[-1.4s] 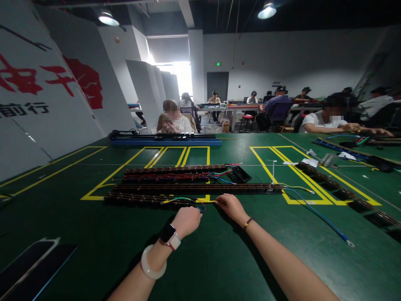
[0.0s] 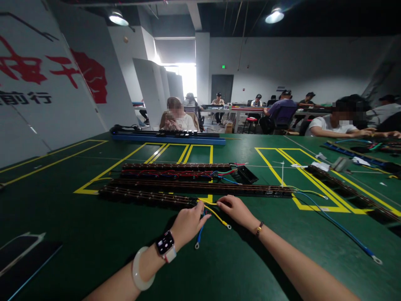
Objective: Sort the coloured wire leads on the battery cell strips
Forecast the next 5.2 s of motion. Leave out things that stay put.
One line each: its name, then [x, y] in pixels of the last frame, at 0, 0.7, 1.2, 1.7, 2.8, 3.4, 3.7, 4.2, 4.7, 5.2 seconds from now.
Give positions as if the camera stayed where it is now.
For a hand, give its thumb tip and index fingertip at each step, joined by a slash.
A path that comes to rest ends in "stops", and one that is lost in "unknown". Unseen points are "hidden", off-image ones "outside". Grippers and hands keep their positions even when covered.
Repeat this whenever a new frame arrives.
yellow-green wire lead with ring terminal: [214, 213] [211, 209] [210, 206] [206, 212] [210, 218] [212, 216] [211, 216] [190, 194] [176, 196] [178, 196]
yellow wire lead with red end: [214, 204] [213, 206] [210, 204] [201, 208] [215, 201] [214, 207] [214, 207] [214, 207] [214, 207] [207, 202]
left hand: [208, 216]/[204, 211] [211, 213]/[207, 219] [210, 210]/[215, 211] [210, 209]/[214, 212] [211, 211]/[214, 214] [210, 211]/[215, 211] [208, 211]/[215, 210] [211, 216]/[213, 214] [211, 210]/[217, 206] [211, 213]/[215, 212]
right hand: [218, 204]/[217, 205] [220, 215]/[216, 210] [222, 211]/[217, 212] [209, 227]/[206, 217] [227, 201]/[225, 204] [220, 221]/[213, 219] [217, 224]/[209, 222] [186, 194]/[186, 192] [177, 198]/[175, 196] [216, 200]/[214, 198]

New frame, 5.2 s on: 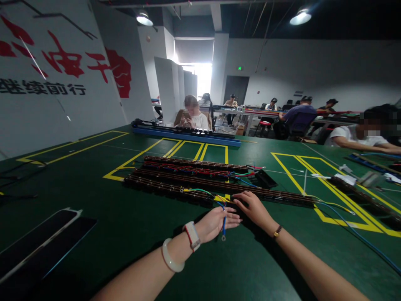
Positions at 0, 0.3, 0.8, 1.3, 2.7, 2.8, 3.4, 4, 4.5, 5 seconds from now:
blue wire lead with ring terminal: [224, 219] [224, 221] [222, 210] [221, 209] [221, 221] [221, 221] [223, 219] [228, 222] [221, 211] [227, 223]
yellow-green wire lead with ring terminal: [200, 191] [200, 191] [200, 191] [200, 191] [233, 209] [233, 209] [228, 207] [225, 203] [223, 206] [227, 210]
yellow wire lead with red end: [229, 201] [233, 204] [234, 203] [235, 203] [238, 204] [238, 204] [235, 203] [231, 201] stops
left hand: [232, 211]/[235, 211] [231, 213]/[235, 216] [224, 216]/[219, 222] [222, 217]/[217, 220] [224, 204]/[222, 202] [224, 206]/[222, 201] [232, 216]/[223, 217] [232, 206]/[237, 213] stops
right hand: [235, 200]/[233, 198] [237, 206]/[236, 207] [237, 206]/[236, 206] [237, 206]/[236, 207] [237, 207]/[235, 207] [237, 206]/[235, 207] [235, 213]/[232, 208] [238, 212]/[233, 211] [229, 225]/[225, 213] [239, 221]/[232, 220]

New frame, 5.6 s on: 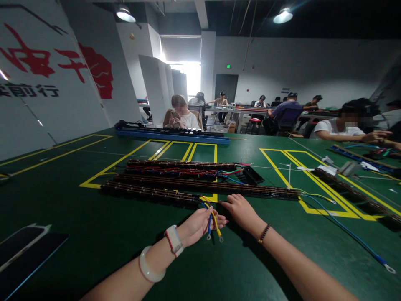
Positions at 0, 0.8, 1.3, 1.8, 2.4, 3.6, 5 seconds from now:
yellow-green wire lead with ring terminal: [214, 218] [213, 208] [204, 193] [181, 192] [183, 193] [186, 192] [214, 205]
left hand: [214, 209]/[220, 214] [214, 209]/[219, 210] [218, 208]/[223, 206] [215, 208]/[221, 206] [215, 209]/[217, 212] [196, 195]/[190, 200] [213, 209]/[210, 217]
right hand: [226, 209]/[220, 204] [222, 222]/[214, 220] [195, 194]/[196, 193] [181, 196]/[179, 190] [223, 203]/[221, 202] [223, 203]/[220, 203] [220, 212]/[221, 208]

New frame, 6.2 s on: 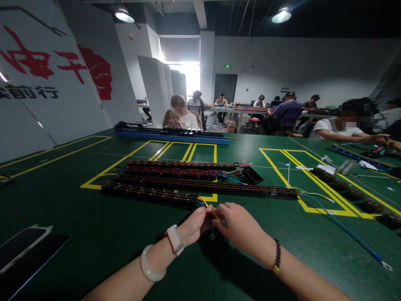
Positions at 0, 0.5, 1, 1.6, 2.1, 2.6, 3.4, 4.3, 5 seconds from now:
blue wire lead with ring terminal: [211, 221] [208, 218] [207, 218] [208, 218] [209, 222] [208, 216] [206, 207] [206, 218] [206, 218]
yellow-green wire lead with ring terminal: [214, 214] [214, 216] [212, 214] [214, 212] [185, 186] [182, 191] [182, 191] [181, 193] [201, 198]
yellow wire lead with red end: [207, 203] [220, 200] [219, 200] [218, 201] hidden hidden [217, 201] stops
right hand: [216, 223]/[216, 218] [231, 203]/[226, 205] [227, 206]/[223, 204] [220, 217]/[213, 213] [183, 189]/[182, 188] [196, 193]/[192, 185] [224, 204]/[220, 202] stops

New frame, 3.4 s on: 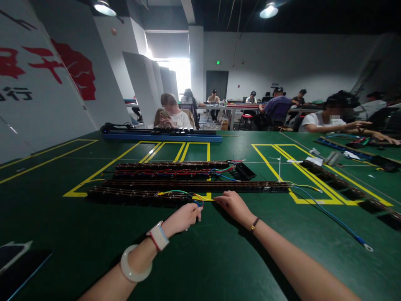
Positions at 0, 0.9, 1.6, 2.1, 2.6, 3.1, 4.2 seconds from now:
blue wire lead with ring terminal: [200, 207] [200, 218] [200, 218] [199, 221] [205, 218] [204, 220] [201, 220]
yellow-green wire lead with ring terminal: [175, 191] [173, 195] [194, 198] [210, 209] [208, 203] [205, 204] [205, 217]
yellow wire lead with red end: [211, 200] [212, 200] [211, 200] [212, 200] [210, 203] [202, 201] [210, 198]
left hand: [204, 207]/[201, 220] [190, 197]/[184, 207] [197, 198]/[198, 199] [205, 209]/[198, 218] [208, 208]/[205, 216] [209, 206]/[213, 209] [206, 205]/[207, 211]
right hand: [218, 202]/[214, 201] [218, 202]/[215, 201] [218, 202]/[215, 201] [218, 201]/[214, 201] [214, 209]/[214, 207] [213, 214]/[209, 211] [224, 203]/[215, 201]

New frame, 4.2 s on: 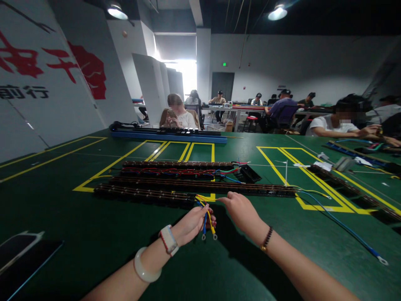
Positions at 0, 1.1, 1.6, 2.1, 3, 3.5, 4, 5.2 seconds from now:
blue wire lead with ring terminal: [205, 220] [205, 218] [205, 221] [202, 226] [202, 219] [203, 208] [205, 216] [206, 212]
yellow-green wire lead with ring terminal: [209, 217] [211, 209] [188, 191] [176, 195] [180, 194] [180, 194] [180, 194] [213, 208]
left hand: [210, 205]/[212, 212] [206, 201]/[216, 205] [207, 204]/[214, 204] [206, 205]/[212, 202] [206, 211]/[211, 213] [203, 212]/[202, 217] [195, 202]/[193, 205] [211, 212]/[206, 215]
right hand: [229, 205]/[219, 202] [219, 213]/[210, 210] [182, 194]/[182, 193] [174, 197]/[170, 194] [220, 203]/[216, 202] [223, 203]/[217, 202] [222, 203]/[218, 201] [216, 216]/[219, 203]

